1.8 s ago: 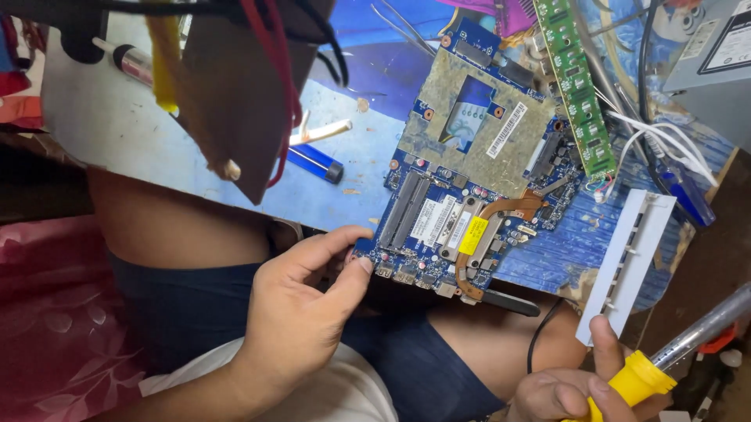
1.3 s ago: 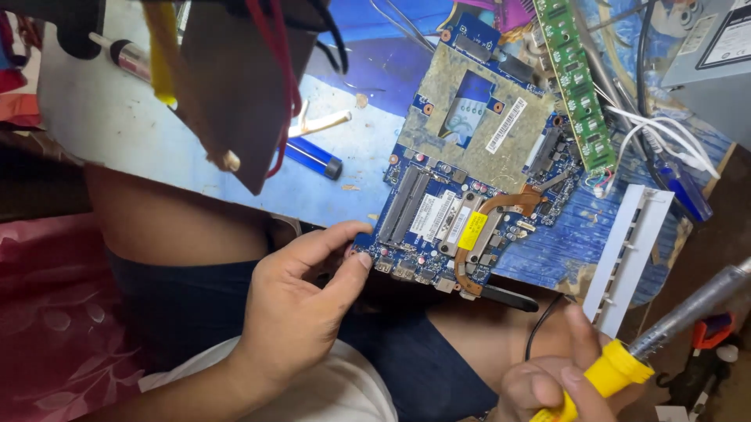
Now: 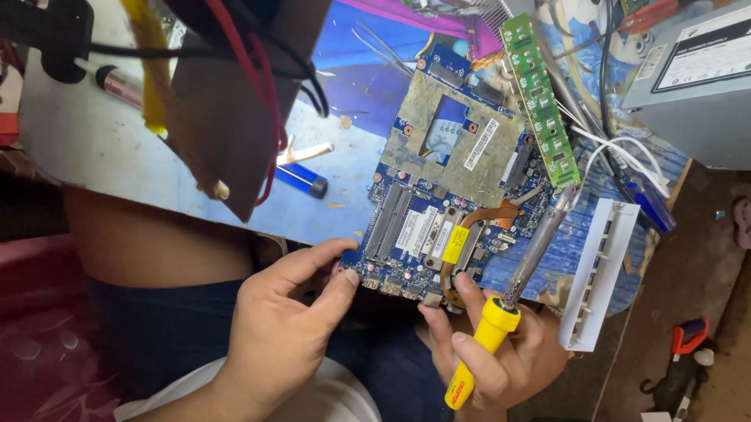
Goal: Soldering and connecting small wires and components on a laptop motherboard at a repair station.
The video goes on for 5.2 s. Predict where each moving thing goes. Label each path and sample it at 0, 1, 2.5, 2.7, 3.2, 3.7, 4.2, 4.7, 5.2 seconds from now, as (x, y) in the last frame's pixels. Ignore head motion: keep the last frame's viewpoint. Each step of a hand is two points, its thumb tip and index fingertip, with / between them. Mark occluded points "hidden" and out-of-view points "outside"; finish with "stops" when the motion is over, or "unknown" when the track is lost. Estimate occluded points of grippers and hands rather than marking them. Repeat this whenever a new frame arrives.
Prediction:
blue laptop motherboard: (455, 185) (460, 192) (445, 234) (444, 236) (442, 243) (442, 238) (443, 238) (441, 240) (424, 240)
yellow-handled soldering iron: (502, 312) (516, 333) (543, 384) (545, 388) (541, 392) (537, 390) (535, 399) (535, 401) (512, 389)
left hand: (352, 275)/(357, 245) (352, 282)/(364, 273) (317, 319)/(357, 311) (328, 322)/(354, 313) (337, 330)/(344, 330) (341, 327)/(342, 324) (333, 327)/(342, 322) (335, 324)/(341, 322) (334, 325)/(328, 323)
right hand: (422, 312)/(461, 341) (442, 318)/(470, 357) (448, 353)/(483, 405) (448, 353)/(481, 411) (447, 359)/(478, 419) (447, 354)/(479, 413) (445, 361)/outside (446, 362)/outside (429, 363)/(459, 420)

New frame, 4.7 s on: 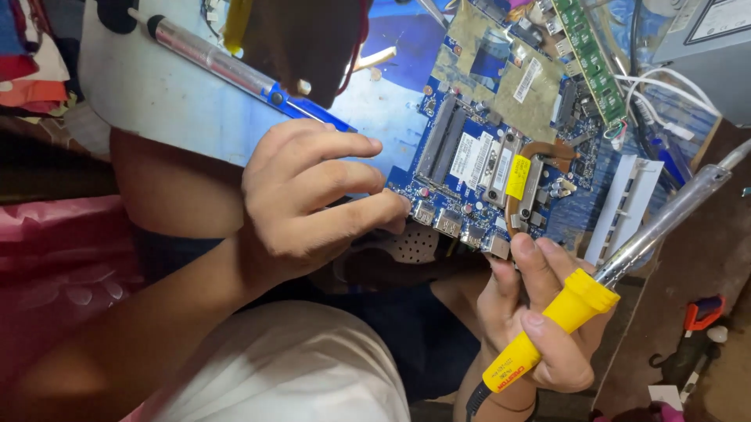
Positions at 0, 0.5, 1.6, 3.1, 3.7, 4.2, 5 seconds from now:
blue laptop motherboard: (495, 131) (475, 139) (494, 147) stops
yellow-handled soldering iron: (593, 291) (566, 283) (538, 277) (556, 311) (559, 312) (563, 315) (651, 333)
small metal USB connector: hidden hidden (413, 289) (436, 303) (437, 306) (439, 301) (417, 282)
left hand: (397, 196)/(397, 207) (385, 222)/(380, 217) (413, 296)/(403, 281) (433, 311)/(428, 297) (436, 307)/(437, 293) (438, 308)/(441, 291) (404, 290)/(413, 281)
right hand: (494, 269)/(531, 321) (475, 273)/(513, 315) (476, 259)/(493, 295) (456, 313)/(532, 383) (459, 321)/(534, 385) (458, 319)/(535, 384) outside/(630, 386)

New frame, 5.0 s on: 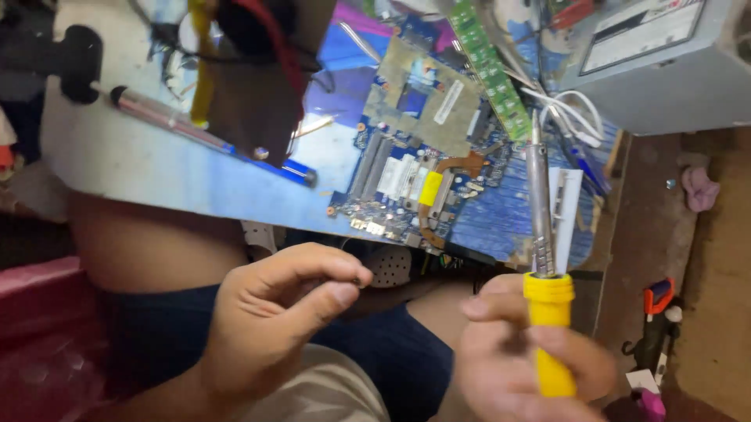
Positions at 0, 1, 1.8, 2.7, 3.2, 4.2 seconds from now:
yellow-handled soldering iron: (548, 285) outside outside outside outside hidden
small metal USB connector: (363, 280) (347, 285) (355, 283) (356, 288) (358, 304) (501, 383)
left hand: (352, 289)/(358, 280) (338, 295)/(343, 276) (351, 289)/(356, 274) (354, 296)/(358, 280) (350, 312)/(356, 296) (496, 393)/(503, 381)
right hand: (582, 407)/(551, 335) outside outside outside/(682, 189) outside/(734, 287) (447, 379)/(444, 380)

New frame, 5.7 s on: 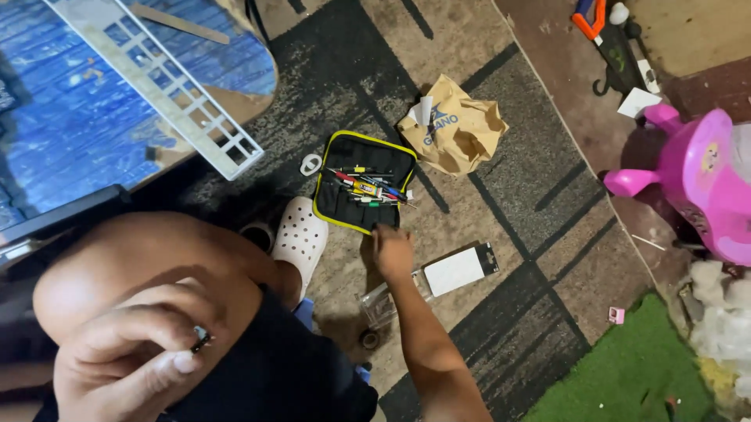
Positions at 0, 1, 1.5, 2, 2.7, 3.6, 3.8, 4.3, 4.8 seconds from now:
small metal USB connector: (201, 339) hidden hidden hidden outside outside outside outside outside
black tool case with yellow trim: (365, 184) (351, 174) stops
yellow and black screwdriver: (367, 189) (408, 175) (385, 172) (360, 169) hidden hidden hidden hidden hidden
right hand: (374, 234)/(377, 220) (405, 186)/(414, 173) (369, 196)/(372, 179) (458, 255)/(459, 253) (466, 218)/(475, 201) outside outside outside outside

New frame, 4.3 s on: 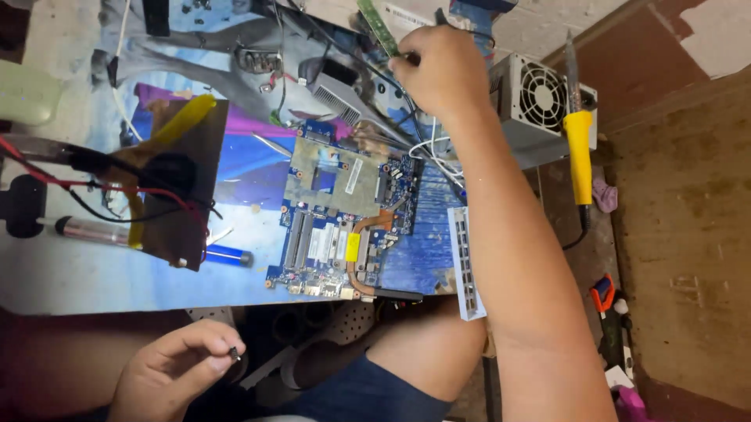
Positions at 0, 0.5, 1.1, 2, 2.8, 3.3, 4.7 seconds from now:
blue laptop motherboard: (343, 213) (343, 213) (347, 209) (349, 175) (345, 170) (334, 206) (332, 226)
small metal USB connector: (233, 354) (240, 350) (233, 379) (269, 381) hidden hidden (346, 328)
long green circuit board: (383, 30) (387, 93) stops
small rose-gold scissors: hidden hidden hidden hidden hidden (316, 351) (384, 354)
left hand: (226, 359)/(226, 356) (234, 358)/(230, 351) (226, 386)/(225, 382) (255, 388)/(261, 387) (357, 207)/(355, 210) (269, 350)/(269, 360) (346, 334)/(352, 311)
right hand: (392, 58)/(398, 52) (352, 315)/(378, 250) (376, 300)/(363, 273) (420, 224)/(401, 207) (411, 215)/(397, 199) (368, 286)/(360, 270) (365, 403)/(364, 376)

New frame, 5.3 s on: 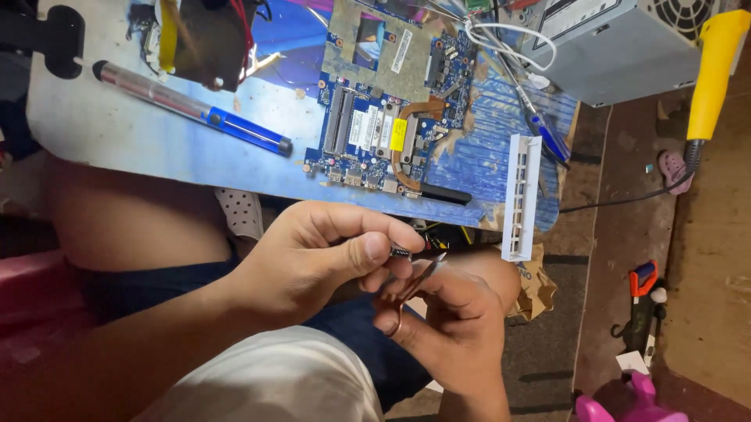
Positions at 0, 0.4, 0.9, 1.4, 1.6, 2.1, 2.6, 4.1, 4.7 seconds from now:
small metal USB connector: (399, 251) (395, 244) (393, 240) (397, 239) (396, 238) (400, 234) (399, 228) (401, 224) (408, 223)
small rose-gold scissors: (418, 281) (413, 275) (424, 263) (400, 263) (399, 263) (404, 261) (410, 254) (436, 259) (414, 294)
left hand: (386, 244)/(415, 244) (385, 230)/(404, 244) (384, 241)/(401, 227) (384, 242)/(412, 225) (387, 241)/(413, 224) (387, 244)/(413, 221) (391, 224)/(408, 212) (394, 222)/(420, 218) (398, 220)/(415, 216)
right hand: (376, 314)/(388, 304) (380, 320)/(390, 296) (389, 291)/(403, 271) (387, 273)/(397, 270) (383, 269)/(392, 269) (392, 267)/(396, 251) (402, 267)/(403, 258) (405, 284)/(411, 275) (430, 355)/(396, 339)

